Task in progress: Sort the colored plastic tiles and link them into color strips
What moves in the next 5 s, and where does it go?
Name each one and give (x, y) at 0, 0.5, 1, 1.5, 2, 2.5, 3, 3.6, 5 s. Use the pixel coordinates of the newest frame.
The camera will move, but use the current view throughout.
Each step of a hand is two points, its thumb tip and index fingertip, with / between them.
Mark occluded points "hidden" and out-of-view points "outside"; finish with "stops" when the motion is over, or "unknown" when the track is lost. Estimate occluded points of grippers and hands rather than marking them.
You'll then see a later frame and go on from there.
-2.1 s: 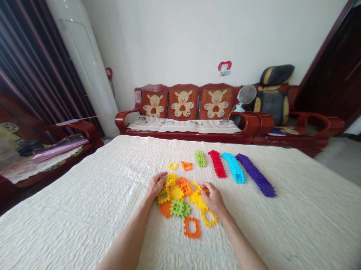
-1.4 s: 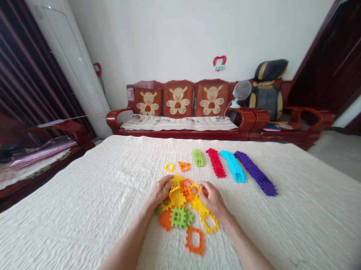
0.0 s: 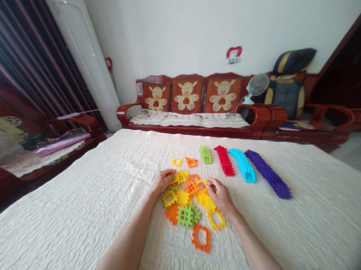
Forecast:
green window grid tile: (184, 215) (184, 215) (184, 215) (184, 215) (185, 215) (190, 186) (193, 192) stops
green frame tile: (195, 214) (195, 214) (195, 214) (195, 214) (195, 214) (195, 214) (183, 219) (209, 166) (208, 160)
solid yellow square tile: (183, 198) (183, 198) (183, 198) (183, 198) (183, 198) (179, 181) (185, 181) stops
yellow round-hole tile: (202, 185) (202, 185) (206, 181) (209, 183) stops
left hand: (173, 177)/(176, 173) (174, 176)/(176, 172) (172, 173)/(174, 170) (165, 171)/(168, 167) stops
right hand: (210, 186)/(206, 181) (210, 186)/(207, 180) (213, 184)/(212, 178) (190, 190)/(185, 187) (191, 224)/(189, 203) (189, 192)/(190, 184) (191, 217)/(188, 213) (217, 170)/(213, 165) (205, 163)/(211, 157)

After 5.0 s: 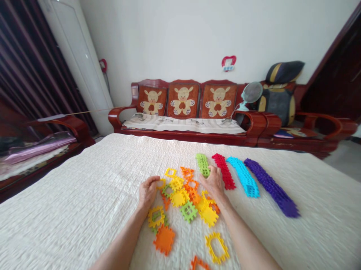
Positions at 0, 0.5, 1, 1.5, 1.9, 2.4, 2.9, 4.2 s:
green window grid tile: (189, 211) (189, 211) (188, 214) (187, 212) (187, 215) (187, 218) (188, 217) (205, 189)
solid yellow square tile: (179, 197) (179, 197) (179, 197) (180, 200) (180, 200) (170, 189) (159, 184) (156, 184)
left hand: (155, 182)/(159, 180) (164, 192)/(168, 185) (168, 196)/(171, 187) (179, 212)/(188, 193) (178, 208)/(188, 191) (170, 190)/(174, 183) (162, 181)/(163, 176) (149, 178)/(152, 177)
right hand: (202, 174)/(209, 167) (208, 187)/(207, 182) (191, 205)/(195, 203) (187, 212)/(190, 205) (190, 208)/(190, 204) (191, 201)/(190, 201) (193, 211)/(187, 201) (202, 193)/(204, 183)

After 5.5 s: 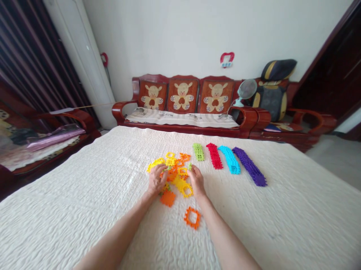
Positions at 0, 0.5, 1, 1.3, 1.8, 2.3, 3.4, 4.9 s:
orange square frame tile: (192, 218) (192, 218) (192, 218) (182, 195) (177, 182) stops
green window grid tile: (191, 168) (198, 175) (200, 180) (191, 172) (198, 157) stops
solid orange square tile: (168, 198) (167, 198) (167, 197) (166, 192) (165, 184) stops
yellow arch frame tile: (162, 186) (162, 186) (162, 186) (161, 184) (158, 179) stops
small green tile: (167, 168) (167, 168) (167, 168) (167, 168) (167, 168) (167, 168) hidden (178, 161)
left hand: (165, 171)/(168, 168) (179, 192)/(181, 187) (195, 233)/(196, 209) (184, 204)/(187, 187) (162, 158)/(163, 155) (147, 154)/(147, 153) (163, 162)/(165, 161) (175, 161)/(177, 156)
right hand: (189, 170)/(190, 166) (196, 177)/(196, 173) (198, 182)/(197, 177) (189, 174)/(185, 171) (194, 160)/(200, 155) (199, 159)/(205, 154) (198, 158)/(200, 154) (182, 166)/(180, 154)

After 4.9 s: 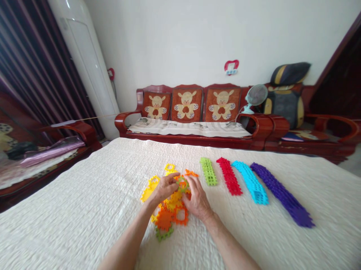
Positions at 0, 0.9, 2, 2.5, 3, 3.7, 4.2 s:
solid orange square tile: (164, 219) (164, 219) (164, 219) (164, 219) (163, 203) (162, 200) (161, 199)
green square frame tile: (164, 232) (164, 232) (164, 232) (164, 232) (164, 232) (184, 204) (212, 186)
small green tile: (182, 185) (190, 180) (211, 181) (210, 182) (210, 182) (213, 183) hidden
left hand: (178, 185)/(181, 177) (183, 187)/(185, 186) (162, 175)/(165, 172) (169, 207)/(171, 202) (162, 210)/(168, 198) (182, 213)/(187, 195) (211, 191)/(215, 175)
right hand: (187, 192)/(184, 176) (187, 183)/(192, 173) (207, 182)/(214, 173) (206, 180)/(212, 170) (207, 181)/(210, 172) (223, 178)/(222, 171) (228, 178)/(226, 172)

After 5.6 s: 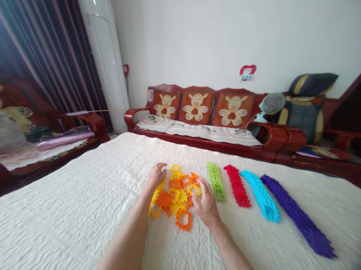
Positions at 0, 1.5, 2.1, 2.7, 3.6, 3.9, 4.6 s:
yellow round-hole tile: (195, 190) (184, 190) stops
left hand: (164, 170)/(167, 165) (181, 183)/(184, 181) (173, 181)/(176, 179) (189, 208)/(192, 196) (186, 179)/(188, 178) (193, 182)/(197, 183) (192, 173)/(193, 175)
right hand: (196, 193)/(198, 180) (198, 195)/(193, 190) (196, 195)/(191, 190) (205, 191)/(200, 188) (206, 192)/(201, 190) (208, 191)/(202, 190) (209, 191)/(203, 190)

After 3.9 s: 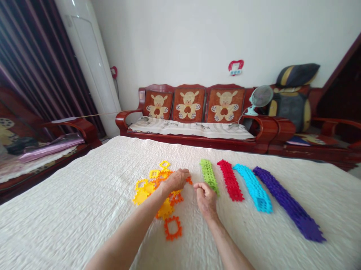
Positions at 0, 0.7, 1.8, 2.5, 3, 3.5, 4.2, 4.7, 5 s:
orange triangle tile: (189, 181) (189, 176) (189, 177) (189, 177) (189, 177) (189, 176) (188, 175) (190, 165) (192, 161)
orange triangle tile: (177, 199) (177, 199) (175, 195) (182, 197) (186, 176) (185, 176) (184, 175) (186, 165) (189, 161)
left hand: (186, 181)/(190, 182) (184, 172)/(186, 173) (174, 203)/(176, 195) (178, 196)/(180, 194) (184, 178)/(186, 176) (184, 176)/(183, 174) (185, 177)/(186, 174) (188, 166)/(188, 165) (190, 162)/(190, 161)
right hand: (201, 189)/(195, 188) (201, 189)/(195, 188) (185, 199)/(182, 198) (205, 209)/(199, 209) stops

